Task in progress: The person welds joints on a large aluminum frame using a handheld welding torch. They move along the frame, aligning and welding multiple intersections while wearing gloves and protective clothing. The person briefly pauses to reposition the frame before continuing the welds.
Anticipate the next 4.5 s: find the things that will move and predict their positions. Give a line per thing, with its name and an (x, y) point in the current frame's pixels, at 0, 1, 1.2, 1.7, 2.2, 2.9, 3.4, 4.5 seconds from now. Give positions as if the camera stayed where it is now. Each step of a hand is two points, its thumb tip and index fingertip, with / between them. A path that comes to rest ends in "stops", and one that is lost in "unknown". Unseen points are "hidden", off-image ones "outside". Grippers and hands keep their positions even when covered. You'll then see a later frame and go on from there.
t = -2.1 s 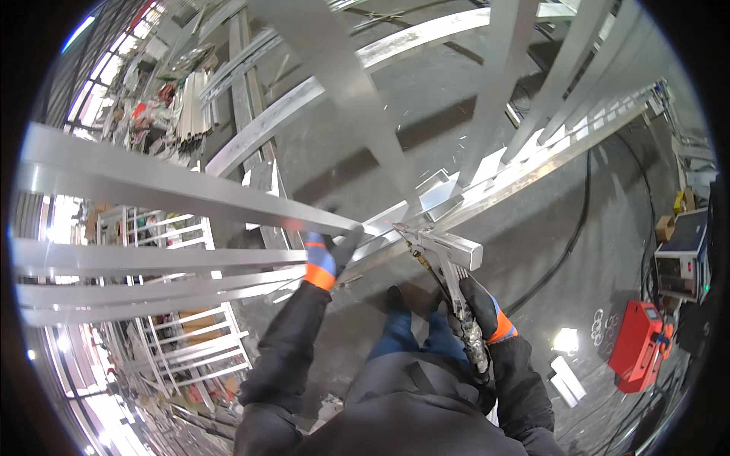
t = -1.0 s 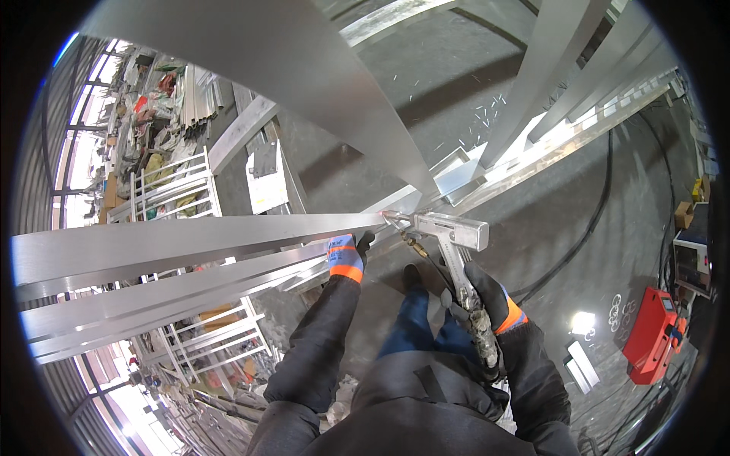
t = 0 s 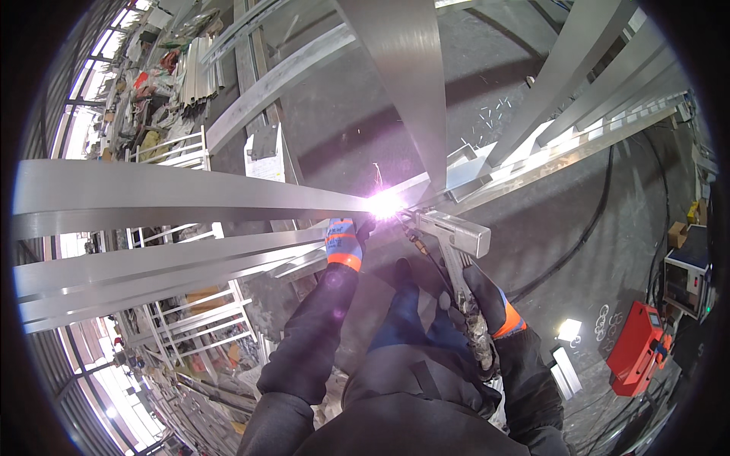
silver handheld welding torch: (451, 249) (459, 284) (400, 305) (358, 282) (354, 279) (356, 281) (354, 288) (350, 280)
left hand: (369, 226)/(357, 232) (369, 256)/(370, 236) (376, 252)/(376, 237) (382, 246)/(377, 221) (383, 253)/(382, 227) (390, 253)/(390, 226) (377, 246)/(381, 221) (378, 252)/(375, 225)
right hand: (475, 267)/(443, 269) (451, 342)/(451, 323) (404, 346)/(409, 313) (361, 315)/(375, 288) (354, 313)/(372, 287) (357, 314)/(374, 289) (356, 324)/(374, 291) (352, 312)/(370, 287)

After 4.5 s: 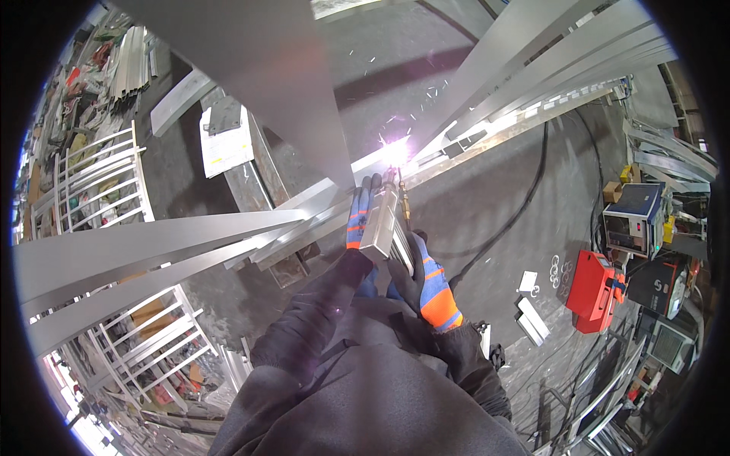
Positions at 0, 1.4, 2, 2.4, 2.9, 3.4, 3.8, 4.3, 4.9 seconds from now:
silver handheld welding torch: (384, 229) (431, 244) (533, 223) (580, 197) (585, 148) (568, 133) stops
left hand: (387, 207)/(383, 179) (379, 208)/(382, 188) (492, 185)/(499, 157) (490, 146)/(488, 123) (481, 159)/(480, 126) (482, 153)/(484, 127) (483, 154)/(483, 126) (484, 153)/(480, 131) (477, 156)/(481, 127)
right hand: (394, 263)/(406, 233) (433, 283)/(447, 252) (534, 248)/(533, 235) (585, 220)/(574, 227) (602, 161)/(580, 162) (580, 144)/(575, 159) (584, 143)/(578, 155) (583, 145)/(571, 150) (589, 149)/(576, 153)

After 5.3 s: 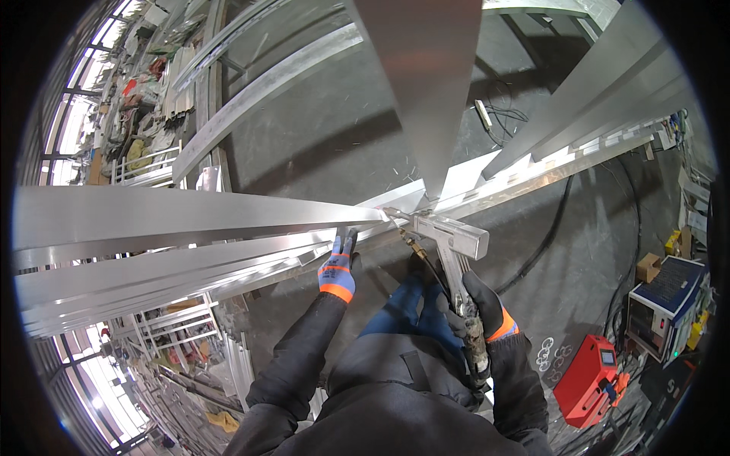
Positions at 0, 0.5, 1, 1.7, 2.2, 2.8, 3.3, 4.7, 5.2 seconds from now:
silver handheld welding torch: (449, 252) (444, 251) (440, 251) (445, 256) (440, 287) (335, 289) (328, 285) (346, 286) (459, 312)
left hand: (352, 260)/(354, 232) (353, 260)/(354, 234) (356, 258)/(355, 232) (356, 257)/(353, 233) (359, 258)/(358, 230) (365, 251)/(368, 224) (370, 254)/(361, 221) (369, 248)/(379, 226) (381, 273)/(392, 246)
right hand: (469, 272)/(447, 288) (466, 269)/(447, 296) (458, 275)/(437, 279) (463, 277)/(442, 287) (440, 332)/(431, 308) (328, 322)/(348, 292) (325, 319)/(338, 289) (346, 322)/(365, 297) (440, 345)/(458, 321)

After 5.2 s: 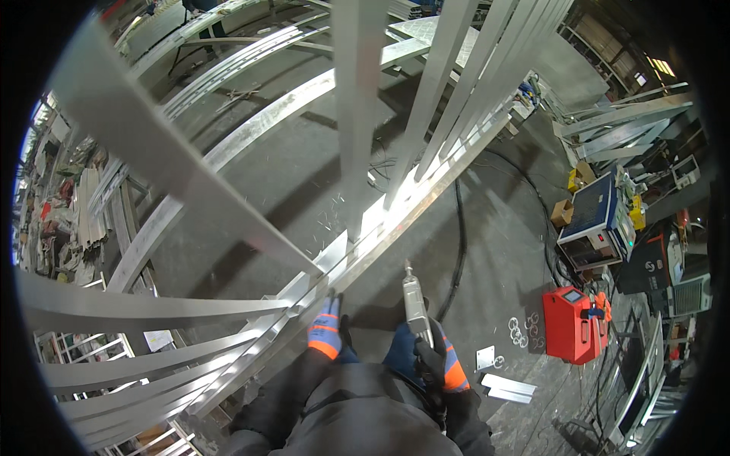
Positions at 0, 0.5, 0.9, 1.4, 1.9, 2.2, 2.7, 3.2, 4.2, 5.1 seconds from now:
silver handheld welding torch: (416, 310) (498, 251) (506, 202) (477, 177) (472, 172) (471, 173) (469, 175) (472, 179) (442, 221) (416, 228)
left hand: (338, 322)/(337, 296) (421, 239)/(409, 217) (403, 227)/(391, 203) (398, 231)/(391, 208) (400, 231)/(386, 214) (399, 233)/(386, 217) (397, 236)/(384, 221) (396, 238)/(381, 225) (389, 238)/(390, 211) (406, 237)/(394, 221)
right hand: (417, 341)/(420, 318) (507, 276)/(500, 277) (523, 222)/(512, 227) (495, 183)/(489, 204) (490, 176)/(489, 199) (491, 177)/(478, 193) (490, 180)/(474, 192) (491, 184)/(484, 197) (466, 240)/(452, 231) (437, 252)/(432, 231)

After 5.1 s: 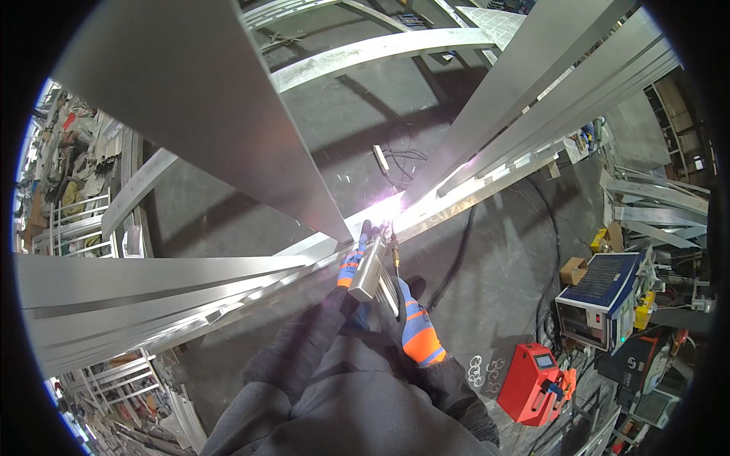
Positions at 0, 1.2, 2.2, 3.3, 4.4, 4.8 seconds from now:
silver handheld welding torch: (373, 272) (377, 280) (557, 251) (579, 185) (555, 169) (551, 172)
left hand: (376, 262)/(372, 239) (377, 253)/(375, 225) (492, 200)/(489, 180) (593, 102)/(573, 78) (615, 100)/(576, 82) (613, 100)/(575, 81)
right hand: (383, 308)/(391, 281) (388, 318)/(396, 291) (559, 276)/(550, 272) (593, 203)/(581, 215) (571, 180)/(554, 184) (567, 183)/(554, 192)

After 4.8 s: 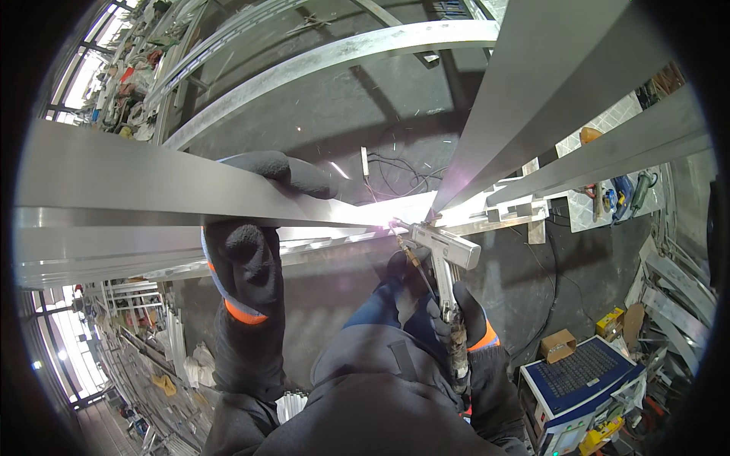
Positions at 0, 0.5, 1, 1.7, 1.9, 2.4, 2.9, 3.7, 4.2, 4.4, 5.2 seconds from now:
silver handheld welding torch: (443, 258) (442, 261) (445, 265) (442, 257) (442, 256) (440, 257) (440, 259) (344, 288) (343, 279) (341, 277) (337, 282)
left hand: (244, 240)/(272, 161) (236, 222)/(272, 159) (240, 232)/(274, 157) (227, 243)/(271, 163) (235, 244)/(274, 156) (238, 240)/(275, 159) (251, 225)/(249, 185) (207, 234)/(184, 199) (217, 245)/(188, 206) stops
right hand: (463, 282)/(433, 286) (463, 287)/(434, 294) (465, 292)/(438, 296) (463, 283)/(435, 287) (463, 284)/(433, 288) (461, 279)/(431, 284) (462, 287)/(435, 299) (349, 326)/(361, 297) (346, 315)/(364, 293) (339, 313)/(363, 289) (338, 317)/(355, 295)

